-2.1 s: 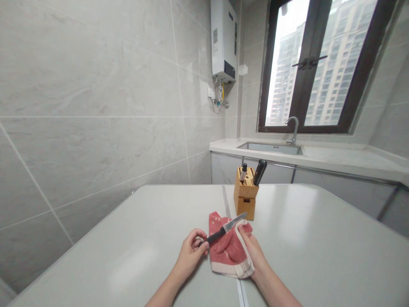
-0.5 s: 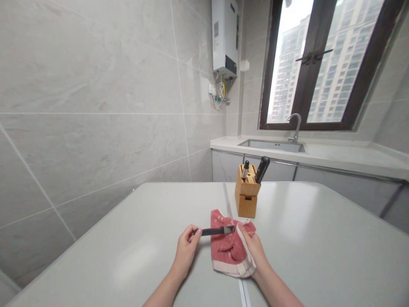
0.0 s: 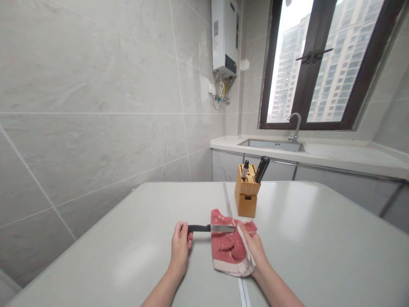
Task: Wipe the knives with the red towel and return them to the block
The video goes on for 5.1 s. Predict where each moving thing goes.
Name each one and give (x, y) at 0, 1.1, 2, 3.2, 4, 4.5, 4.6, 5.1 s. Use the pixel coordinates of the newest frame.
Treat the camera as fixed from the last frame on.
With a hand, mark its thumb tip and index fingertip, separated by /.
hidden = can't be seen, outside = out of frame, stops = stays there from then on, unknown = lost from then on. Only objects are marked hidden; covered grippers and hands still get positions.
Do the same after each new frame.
small black-handled knife: (210, 229) (229, 232) (228, 233) (227, 228) (227, 231) stops
left hand: (188, 223)/(190, 230) (219, 252)/(216, 248) (213, 242)/(214, 250) (212, 241)/(212, 250) (214, 243)/(217, 248) (216, 248)/(217, 250) (216, 247)/(217, 250) (214, 242)/(217, 248)
right hand: (240, 223)/(236, 225) (232, 227)/(228, 227) stops

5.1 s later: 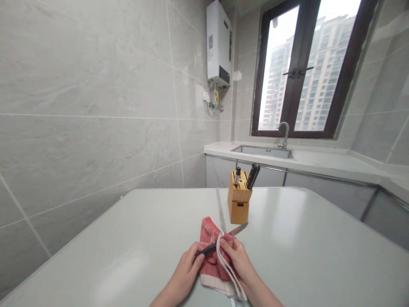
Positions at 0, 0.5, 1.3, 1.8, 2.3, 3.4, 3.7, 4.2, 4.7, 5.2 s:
small black-handled knife: (220, 242) (220, 241) (220, 243) (219, 243) (211, 229) (218, 244) (219, 244) (218, 242) (212, 231) (219, 246)
left hand: (205, 253)/(208, 260) (205, 253)/(207, 260) (206, 256)/(209, 262) (206, 253)/(210, 260) (200, 247)/(201, 256) (206, 253)/(211, 261) (205, 252)/(211, 259) (204, 251)/(210, 258) (199, 246)/(202, 254) (206, 254)/(210, 261)

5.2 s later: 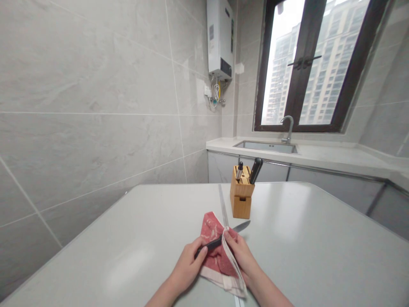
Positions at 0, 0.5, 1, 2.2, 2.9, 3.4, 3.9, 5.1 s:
small black-handled knife: (222, 239) (222, 238) (222, 239) (223, 235) (228, 231) (229, 225) (230, 226) (227, 231)
left hand: (209, 247)/(213, 253) (208, 246)/(213, 252) (208, 245)/(213, 251) (212, 249)/(215, 255) (217, 261)/(214, 270) (213, 252)/(214, 268) (213, 250)/(212, 269) (217, 262)/(215, 266)
right hand: (225, 230)/(219, 231) (224, 231)/(221, 232) (224, 231)/(220, 233) (221, 234)/(219, 234) (227, 228)/(221, 234) (215, 246)/(213, 238) (217, 244)/(213, 239) (221, 234)/(216, 233)

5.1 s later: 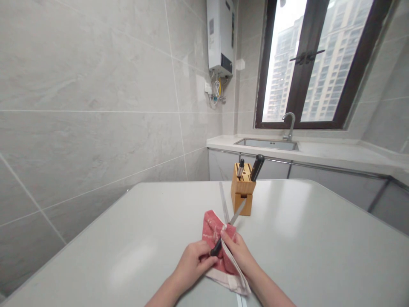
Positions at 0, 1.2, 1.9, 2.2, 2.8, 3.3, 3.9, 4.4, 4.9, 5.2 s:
small black-handled knife: (228, 228) (224, 219) (227, 220) (227, 225) (228, 228) (228, 226) stops
left hand: (218, 258)/(216, 262) (218, 263)/(209, 260) (214, 251)/(207, 259) (213, 250)/(205, 259) (210, 250)/(204, 258) (215, 252)/(212, 258) (214, 251)/(205, 255) (215, 254)/(207, 258) (213, 251)/(206, 258) (213, 248)/(205, 258)
right hand: (222, 230)/(217, 229) (214, 242)/(210, 236) (218, 234)/(213, 236) (223, 229)/(216, 234) (232, 222)/(220, 231) (225, 229)/(218, 228) (213, 248)/(212, 238) (213, 247)/(212, 239) (215, 241)/(212, 238) (216, 240)/(213, 237)

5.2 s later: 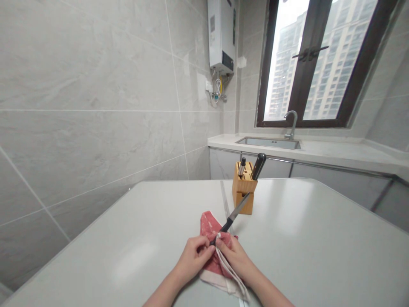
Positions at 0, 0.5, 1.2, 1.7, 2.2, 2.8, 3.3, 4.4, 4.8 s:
small black-handled knife: (229, 222) (228, 224) (228, 226) (228, 229) (227, 227) (208, 222) (249, 172) (261, 156) (257, 164)
red towel with white border: (220, 255) (222, 254) (225, 250) (225, 251) (227, 248) (229, 247) stops
left hand: (214, 247)/(207, 256) (212, 245)/(205, 255) (207, 240)/(199, 251) (212, 248)/(212, 234) (204, 236)/(207, 230) (186, 227)/(187, 222) (236, 170)/(232, 166) (268, 148)/(262, 146) (263, 159)/(259, 155)
right hand: (217, 239)/(214, 235) (225, 228)/(219, 231) (232, 223)/(226, 228) (231, 224)/(227, 229) (236, 221)/(231, 224) (241, 220)/(235, 222) stops

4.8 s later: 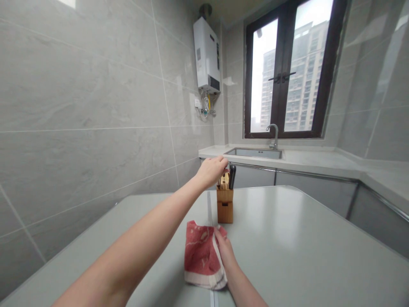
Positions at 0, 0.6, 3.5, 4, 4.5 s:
red towel with white border: (204, 254) (202, 256) (197, 258) (198, 251) (199, 247)
black-handled cleaver: (233, 177) (233, 177) (178, 228) (182, 225) (185, 226)
left hand: (228, 170)/(225, 168) (227, 171)/(227, 167) (142, 233)/(143, 234) (149, 232)/(149, 233) (155, 241)/(156, 236)
right hand: (215, 228)/(211, 230) (214, 227)/(212, 229) (209, 227)/(201, 230) (211, 227)/(209, 227) (210, 230)/(207, 228)

